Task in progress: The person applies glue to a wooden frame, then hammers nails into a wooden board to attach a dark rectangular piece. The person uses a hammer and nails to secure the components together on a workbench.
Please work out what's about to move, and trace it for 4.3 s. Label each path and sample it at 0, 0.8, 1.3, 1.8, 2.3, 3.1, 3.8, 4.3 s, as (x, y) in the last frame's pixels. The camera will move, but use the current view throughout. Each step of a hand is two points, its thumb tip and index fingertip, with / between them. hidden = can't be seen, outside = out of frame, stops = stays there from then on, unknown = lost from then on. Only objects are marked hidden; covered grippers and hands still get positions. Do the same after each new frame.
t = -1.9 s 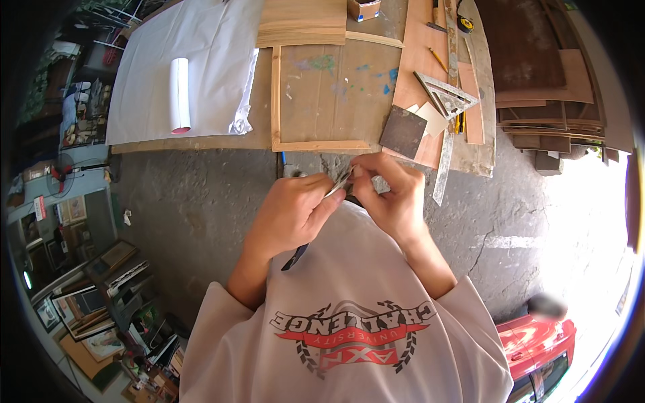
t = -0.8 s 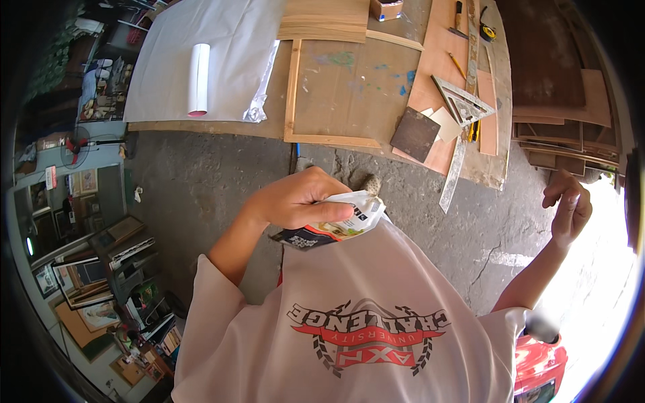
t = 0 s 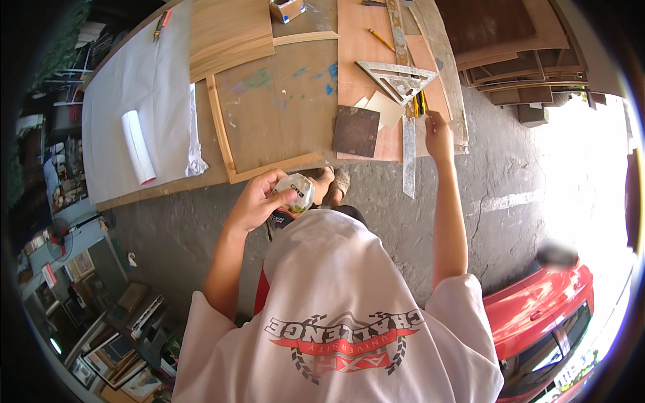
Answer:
glue pouch: (289, 200) (315, 84) stops
yellow utility knife: (419, 102) (442, 137) (377, 94) (361, 87) hidden hidden hidden hidden
left hand: (297, 192)/(294, 188) (347, 92)/(340, 83) (346, 85)/(338, 79) stops
right hand: (428, 119)/(428, 114) (446, 150)/(446, 148) (385, 107)/(383, 110) (361, 93)/(359, 80) (360, 95)/(358, 84) (372, 109)/(366, 92) (358, 91)/(357, 77) (358, 93)/(357, 78)

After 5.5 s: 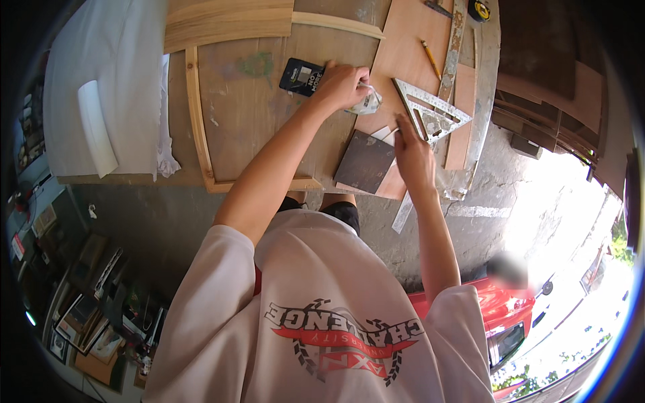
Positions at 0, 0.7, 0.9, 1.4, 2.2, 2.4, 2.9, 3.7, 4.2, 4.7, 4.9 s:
glue pouch: (329, 87) (387, 204) (400, 238) (410, 255) (350, 170) (326, 172) (288, 238) (339, 278) (304, 244) (303, 231) (315, 224)
L-shaped wooden frame piece: (201, 146) (201, 146) (201, 146) (201, 146) (206, 149) (221, 136) (234, 173) (272, 164) (268, 155) stops
left hand: (371, 92)/(362, 85) (400, 222)/(382, 206) (410, 246)/(402, 239) (415, 263)/(407, 257) (218, 145)/(203, 142) (227, 132)/(208, 124) (246, 176)/(229, 165) (277, 152)/(269, 146) (297, 248)/(296, 230) (302, 230)/(301, 221) (309, 230)/(312, 219)
right hand: (400, 132)/(403, 113) (387, 204)/(394, 198) (404, 226)/(407, 225) (420, 254)/(397, 239) (356, 156)/(346, 144) (326, 145)/(317, 139) (303, 228)/(296, 216) (352, 282)/(346, 268) (310, 239)/(301, 231) (314, 222)/(313, 210) (323, 221)/(317, 205)

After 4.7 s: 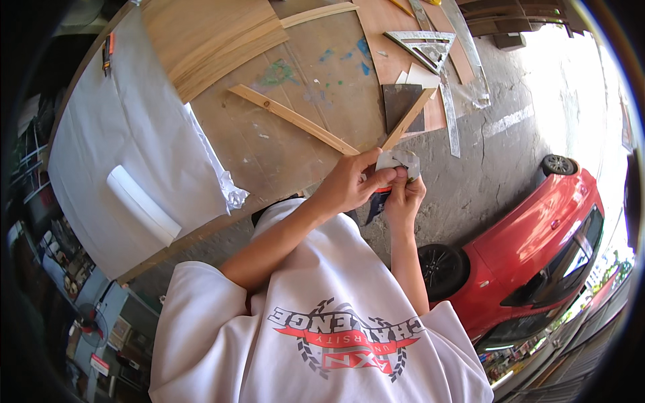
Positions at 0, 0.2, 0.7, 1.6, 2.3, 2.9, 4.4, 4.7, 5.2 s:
glue pouch: (391, 178) (398, 165) (410, 171) (441, 129) (440, 136) (442, 129) (415, 175) (410, 179) (406, 191)
left hand: (392, 174)/(386, 170) (398, 168)/(394, 163) (405, 171)/(394, 175) (309, 137)/(310, 114) (309, 135)/(310, 114) unknown
right hand: (395, 166)/(388, 160) (403, 159)/(390, 152) (410, 164)/(401, 162) (439, 101)/(446, 105) (437, 107)/(444, 110) (438, 108)/(444, 106) (406, 155)/(408, 154) (397, 160)/(401, 160) (390, 167)/(397, 170)

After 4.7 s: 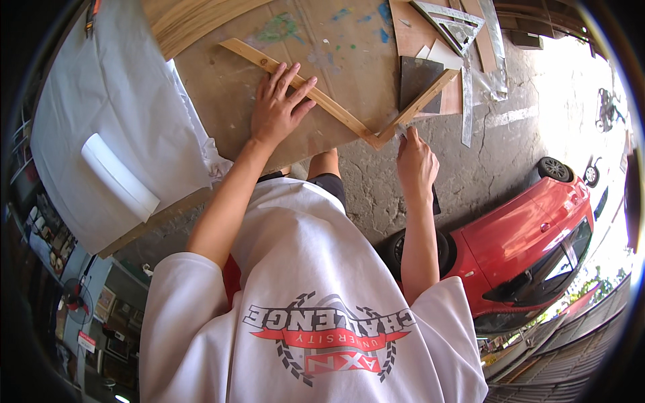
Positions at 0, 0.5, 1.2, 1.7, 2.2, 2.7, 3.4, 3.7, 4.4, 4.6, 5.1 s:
glue pouch: (417, 163) (411, 176) (427, 166) (446, 142) (474, 119) (479, 113) (520, 214) (486, 173) (355, 164) (332, 163) (344, 155)
L-shaped wooden frame piece: (334, 109) (333, 109) (333, 110) (334, 110) (333, 111) (332, 111) (369, 92) (375, 73) (376, 94) stops
right hand: (406, 141)/(410, 141) (396, 147)/(404, 152) (415, 135)/(421, 138) (431, 112)/(438, 114) (454, 88)/(459, 86) (481, 78)/(485, 79) (549, 199)/(547, 183) (505, 145)/(499, 136) (342, 141)/(350, 137) (304, 145)/(315, 142) (314, 135)/(322, 131)

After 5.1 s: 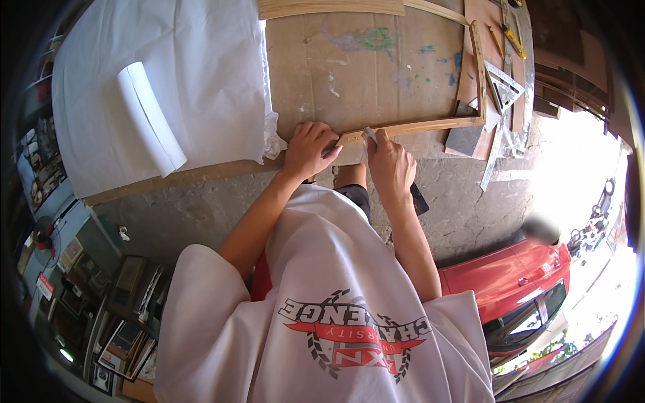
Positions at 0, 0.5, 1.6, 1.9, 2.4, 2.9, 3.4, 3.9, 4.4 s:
glue pouch: (393, 169) (415, 169) (478, 160) (477, 160) (474, 152) (448, 169) (518, 151) (515, 125) (516, 126)
left hand: (339, 147)/(335, 136) (340, 145)/(340, 133) (335, 145)/(336, 132) (333, 146)/(335, 132) (331, 145)/(334, 130) (333, 144)/(335, 130) (326, 140)/(325, 125) (366, 148)/(365, 144) (371, 127)/(375, 123)
right hand: (372, 143)/(379, 142) (395, 138)/(403, 141) (465, 130)/(469, 131) (481, 135)/(481, 133) (470, 136)/(471, 134) (439, 147)/(438, 131) (535, 143)/(531, 139) (506, 107)/(503, 104) (468, 91)/(457, 86)

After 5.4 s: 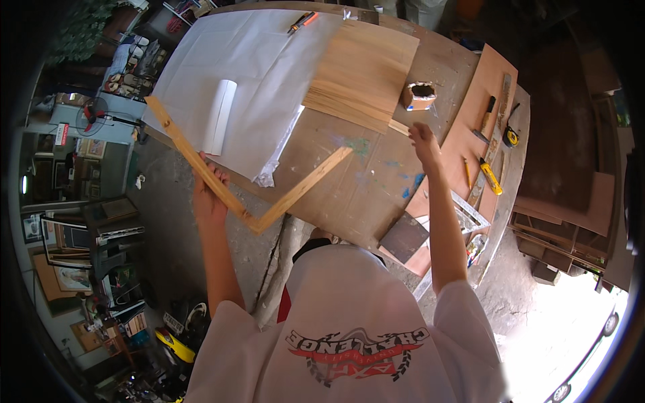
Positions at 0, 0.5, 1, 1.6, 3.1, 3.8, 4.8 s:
L-shaped wooden frame piece: (224, 193) (239, 170) (312, 168) (252, 160) (321, 163) (321, 163) hidden
plywood board: (361, 73) (360, 70) (436, 119) (406, 114) (384, 160) (320, 150) (347, 185)
left hand: (196, 167)/(204, 152) (233, 146)/(246, 140) (315, 147)/(327, 149) (252, 137)/(264, 135) (298, 140)/(308, 142) (264, 160)/(269, 159) (300, 165)/(303, 159)
right hand: (414, 129)/(414, 126) (408, 92)/(411, 95) (496, 209)/(492, 203) (458, 195)/(458, 193) (427, 217)/(426, 217) (402, 237)/(429, 245) (397, 222)/(402, 213)

